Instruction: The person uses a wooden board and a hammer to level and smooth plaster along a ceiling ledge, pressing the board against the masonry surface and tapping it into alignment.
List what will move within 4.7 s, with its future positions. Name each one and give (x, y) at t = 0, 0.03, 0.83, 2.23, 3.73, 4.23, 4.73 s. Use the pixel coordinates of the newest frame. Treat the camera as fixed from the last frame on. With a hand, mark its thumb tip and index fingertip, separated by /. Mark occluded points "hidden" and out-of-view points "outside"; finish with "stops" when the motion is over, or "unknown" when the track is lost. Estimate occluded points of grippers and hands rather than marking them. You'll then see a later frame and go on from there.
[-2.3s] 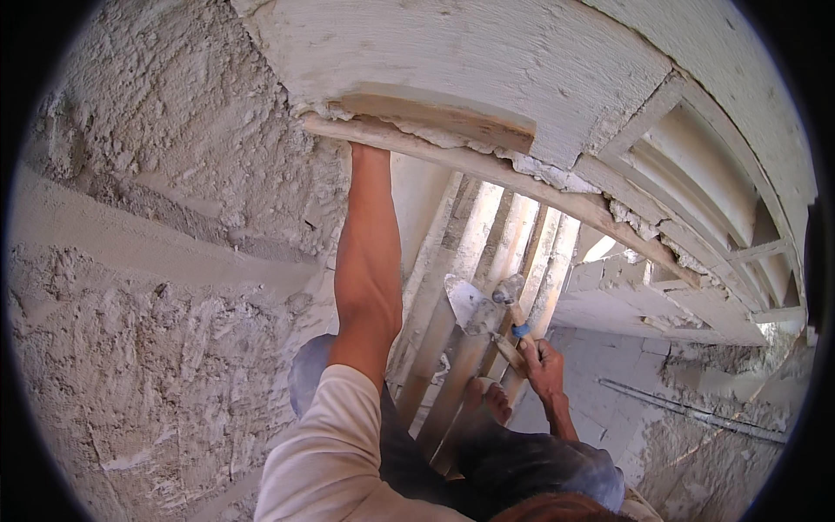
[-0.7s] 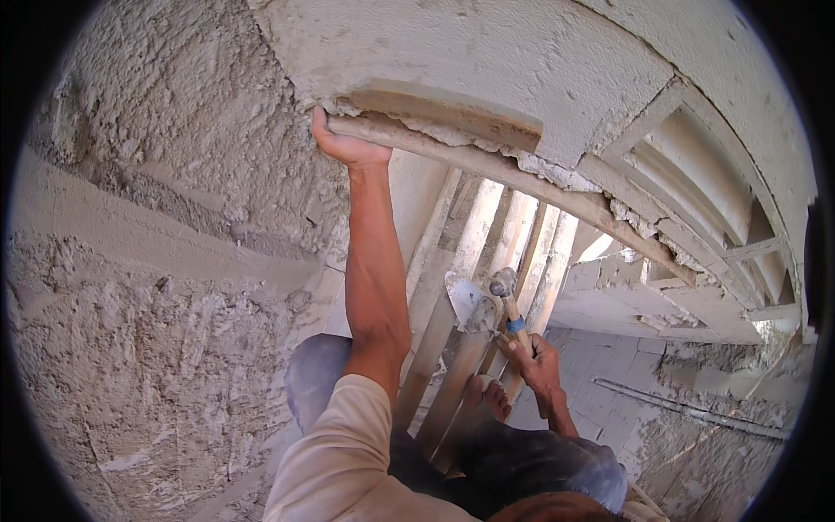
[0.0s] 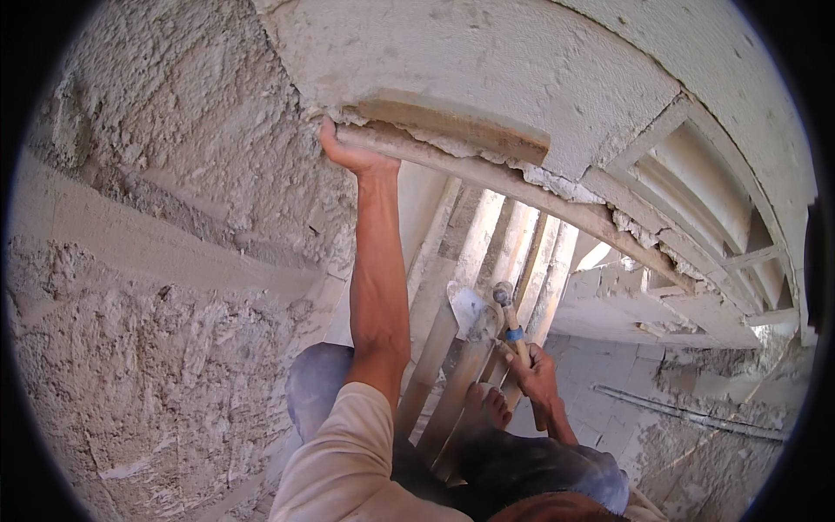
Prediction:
wooden-handled hammer with blue band: (515, 335) (515, 333) (512, 316) (503, 317) (478, 256) (476, 220) (456, 262)
left hand: (326, 117)/(344, 87) (327, 116)/(344, 87) (316, 130)/(341, 92) unknown
right hand: (508, 356)/(515, 361) (509, 355)/(516, 360) (504, 335)/(512, 341) (495, 334)/(502, 338) (483, 269)/(503, 247) (482, 242)/(509, 227) (463, 277)/(490, 252)

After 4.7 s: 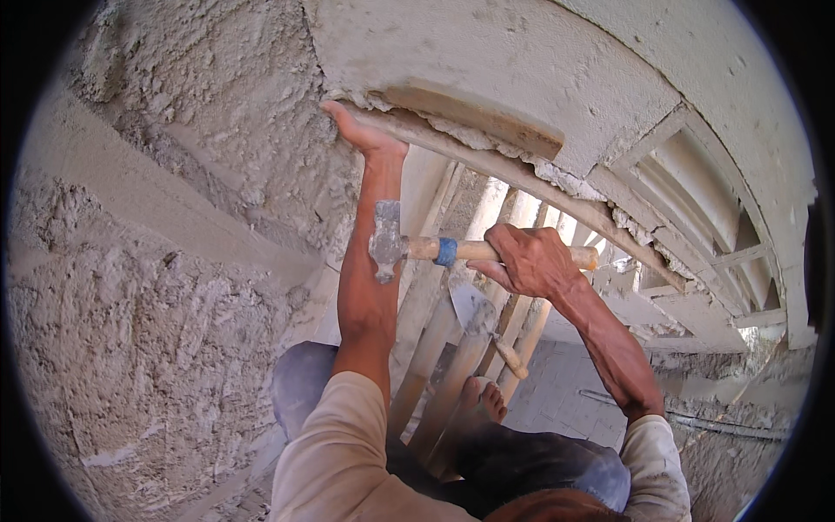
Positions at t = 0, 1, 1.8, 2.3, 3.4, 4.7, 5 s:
wooden-handled hammer with blue band: (467, 251) (537, 309) (531, 310) (535, 310) (551, 317) (684, 349) (705, 333)
long wooden board: (514, 174) (525, 183) (559, 201) (531, 187) (541, 162) (542, 186) (540, 184)
left hand: (321, 104)/(349, 75) (316, 116)/(359, 79) (386, 114)/(426, 93) (412, 131)/(421, 121) (476, 137)/(488, 153) (496, 160)/(498, 168) (492, 158)/(493, 164)
right hand: (473, 265)/(499, 243) (535, 329)/(545, 333) (528, 335)/(540, 327) (534, 331)/(545, 328) (542, 323)/(553, 333) (685, 359)/(704, 362) (712, 346)/(732, 344)

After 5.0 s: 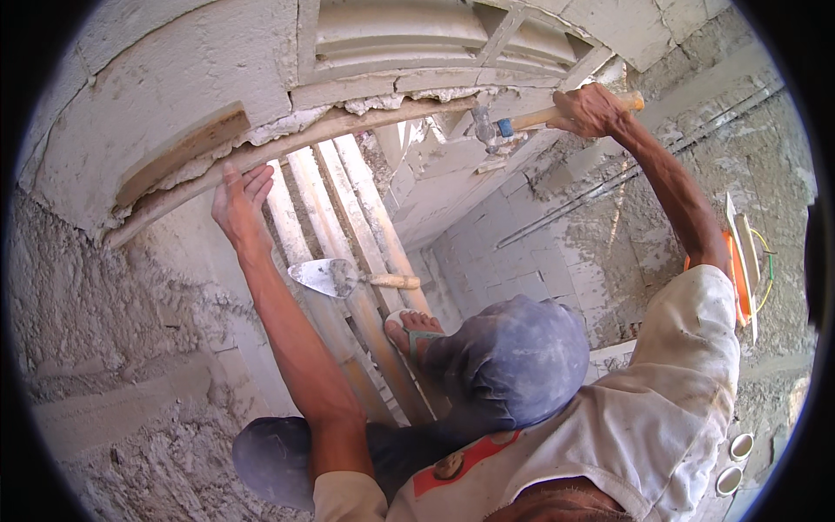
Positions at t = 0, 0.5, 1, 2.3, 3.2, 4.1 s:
wooden-handled hammer with blue band: (535, 120) (534, 133) (530, 121) (492, 179) (341, 229) (347, 231)
long wooden board: (284, 145) (285, 146) (284, 146) (279, 145) (311, 132) (311, 132)
left hand: (228, 165)/(240, 166) (229, 163)/(243, 167) (229, 162)/(242, 167) (232, 160)/(247, 162) (264, 172)/(260, 167) (271, 296)/(266, 270)
right hand: (551, 123)/(571, 107) (553, 130)/(572, 112) (549, 123)/(569, 104) (509, 188)/(528, 177) (371, 246)/(372, 229) (375, 248)/(375, 224)

